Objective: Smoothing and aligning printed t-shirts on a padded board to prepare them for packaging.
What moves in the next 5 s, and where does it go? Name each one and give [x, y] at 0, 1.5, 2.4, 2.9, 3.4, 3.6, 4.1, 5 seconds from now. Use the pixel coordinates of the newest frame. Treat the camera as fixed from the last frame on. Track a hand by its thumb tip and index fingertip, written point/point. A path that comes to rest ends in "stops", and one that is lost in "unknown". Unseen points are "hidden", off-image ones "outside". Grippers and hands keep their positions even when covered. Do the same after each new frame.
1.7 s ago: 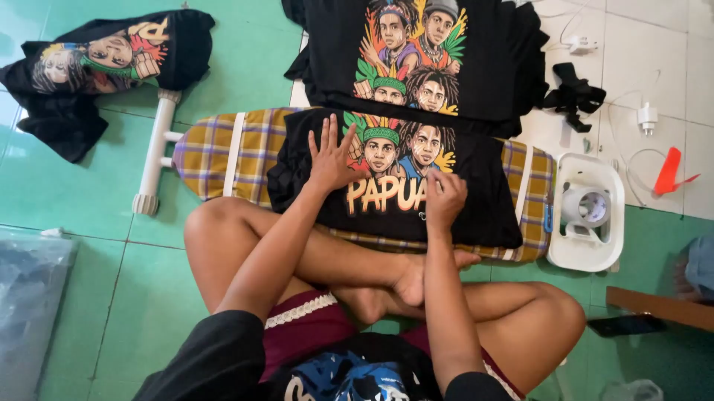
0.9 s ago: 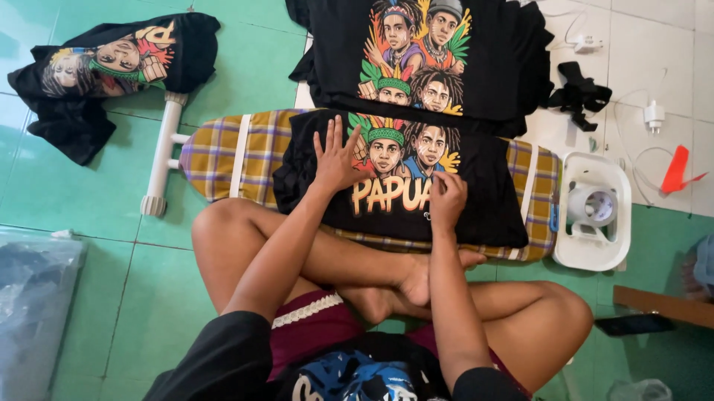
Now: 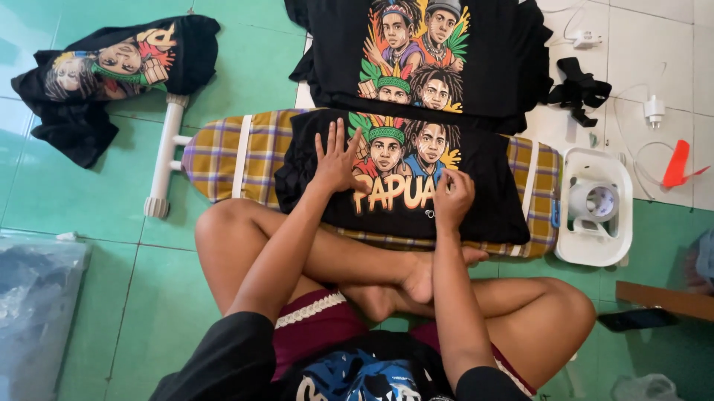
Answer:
small piece of clear tape: [446, 176] [460, 176] [356, 184] [356, 183] [359, 181] [359, 182] [360, 183] [367, 184]
left hand: [371, 193]/[360, 129] [371, 190]/[358, 131] [348, 195]/[343, 135] [345, 193]/[339, 134] [352, 193]/[340, 135] [353, 190]/[340, 133] [352, 189]/[341, 134] [364, 197]/[372, 146]
right hand: [443, 172]/[443, 170] [462, 173]/[460, 172] [351, 190]/[353, 187] [354, 186]/[354, 187] [359, 187]/[359, 184] [359, 183]/[358, 183] [359, 186]/[360, 184] [365, 188]/[366, 186]

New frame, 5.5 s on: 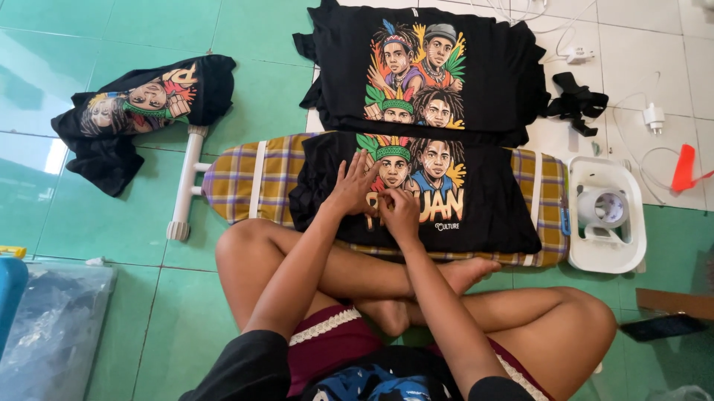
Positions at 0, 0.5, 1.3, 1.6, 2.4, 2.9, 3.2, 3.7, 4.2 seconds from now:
small piece of clear tape: [383, 196] [393, 197] [393, 193] [393, 190] [405, 192] [399, 193] [391, 193] [390, 197] [397, 198]
right hand: [379, 199]/[379, 197] [385, 201]/[388, 198] [384, 197]/[395, 194] [383, 199]/[394, 185] [399, 188]/[402, 188] [394, 194]/[392, 189] [385, 201]/[389, 190] [383, 200]/[387, 196] [388, 201]/[394, 200]

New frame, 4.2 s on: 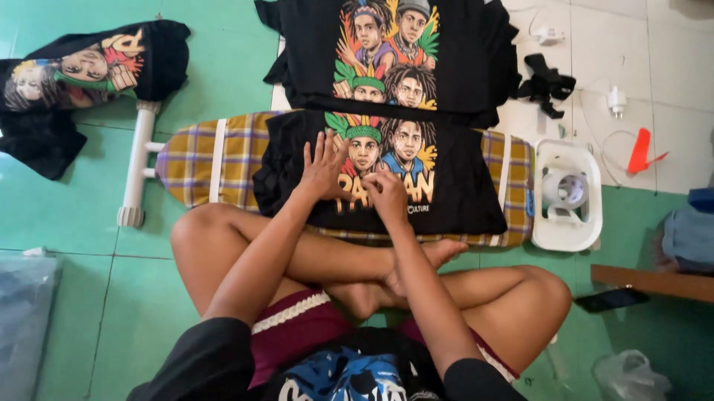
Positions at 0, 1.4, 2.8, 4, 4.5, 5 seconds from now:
small piece of clear tape: [368, 180] [368, 179] [389, 176] [396, 181] stops
left hand: [356, 204]/[347, 140] [358, 205]/[366, 157] [355, 209]/[363, 157] [345, 198]/[339, 136] [347, 200]/[340, 140] [347, 201]/[343, 143]
right hand: [359, 183]/[365, 182] [367, 182]/[374, 184] [386, 178]/[387, 179] [390, 179]/[394, 182] [398, 178]/[401, 181] [395, 185]/[400, 183]

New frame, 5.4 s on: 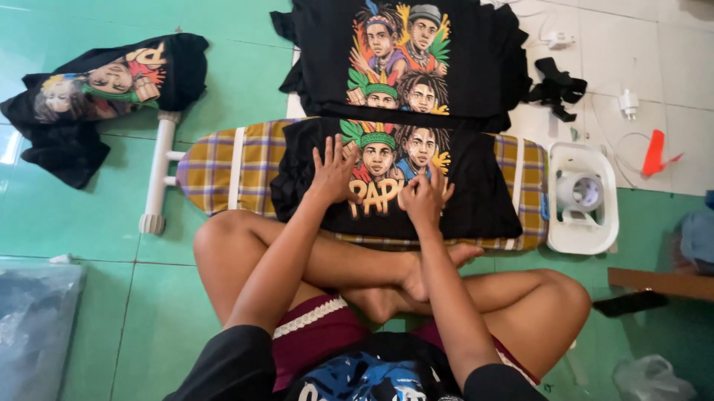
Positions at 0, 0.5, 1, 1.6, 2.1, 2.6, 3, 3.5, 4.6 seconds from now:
small piece of clear tape: [411, 184] [421, 183] [421, 184] [424, 184] [424, 184] [430, 185] [434, 186] [443, 186] [352, 200]
left hand: [359, 205]/[356, 148] [360, 203]/[356, 147] [360, 205]/[355, 148] [359, 205]/[355, 148] [358, 204]/[353, 147] [353, 205]/[353, 147] [336, 196]/[332, 139] [336, 195]/[331, 137] [347, 202]/[323, 137]
right hand: [409, 186]/[414, 186] [423, 184]/[424, 185] [419, 185]/[421, 185] [422, 185]/[425, 186] [421, 186]/[425, 187] [430, 186]/[433, 186] [435, 188]/[438, 187] [445, 185]/[447, 186] [352, 201]/[353, 203]

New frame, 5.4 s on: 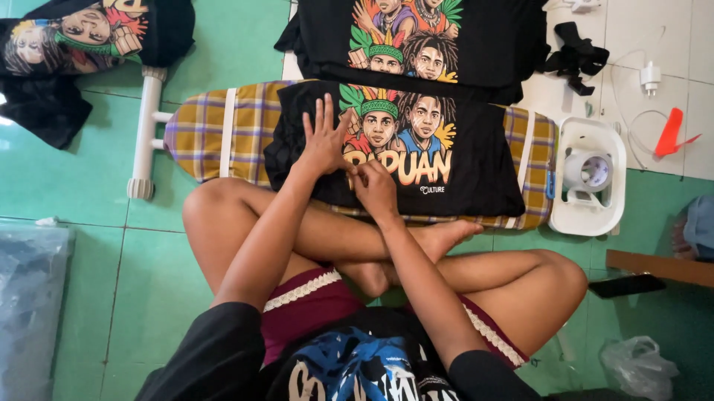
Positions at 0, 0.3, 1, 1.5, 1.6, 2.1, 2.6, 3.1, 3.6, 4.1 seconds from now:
small piece of clear tape: [355, 170] [362, 166] [373, 164] [379, 163] [374, 167] [374, 163] [376, 164] stops
left hand: [355, 174]/[349, 111] [348, 178]/[349, 109] [356, 172]/[348, 108] [356, 173]/[349, 107] [355, 174]/[352, 108] [359, 180]/[368, 122] stops
right hand: [352, 174]/[354, 172] [356, 173]/[359, 170] [366, 165]/[367, 163] [372, 166]/[373, 162] [372, 171]/[370, 166] [365, 170]/[368, 165] [367, 169]/[372, 167] [370, 171]/[372, 167] stops

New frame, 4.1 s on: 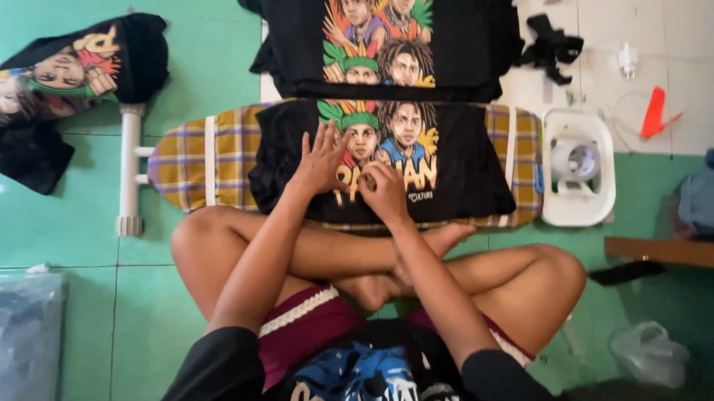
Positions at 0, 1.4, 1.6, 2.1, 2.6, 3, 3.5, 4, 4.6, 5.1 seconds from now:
small piece of clear tape: [366, 173] [380, 175] [388, 179] [381, 176] [391, 176] [397, 176] [405, 174] [415, 168] [422, 170] [430, 168]
left hand: [347, 195]/[349, 134] [363, 210]/[352, 147] [365, 209]/[349, 146] [359, 190]/[348, 144] [375, 192]/[373, 151] [369, 187]/[345, 139] [335, 195]/[307, 129] [334, 204]/[308, 132] [333, 205]/[308, 132] [335, 171]/[311, 133]
right hand: [359, 178]/[360, 176] [374, 176]/[376, 175] [382, 178]/[384, 179] [375, 180]/[377, 178] [386, 175]/[388, 178] [392, 176]/[393, 178] [402, 175]/[399, 173] [415, 170]/[413, 169] [422, 174]/[418, 175] [430, 170]/[425, 171]

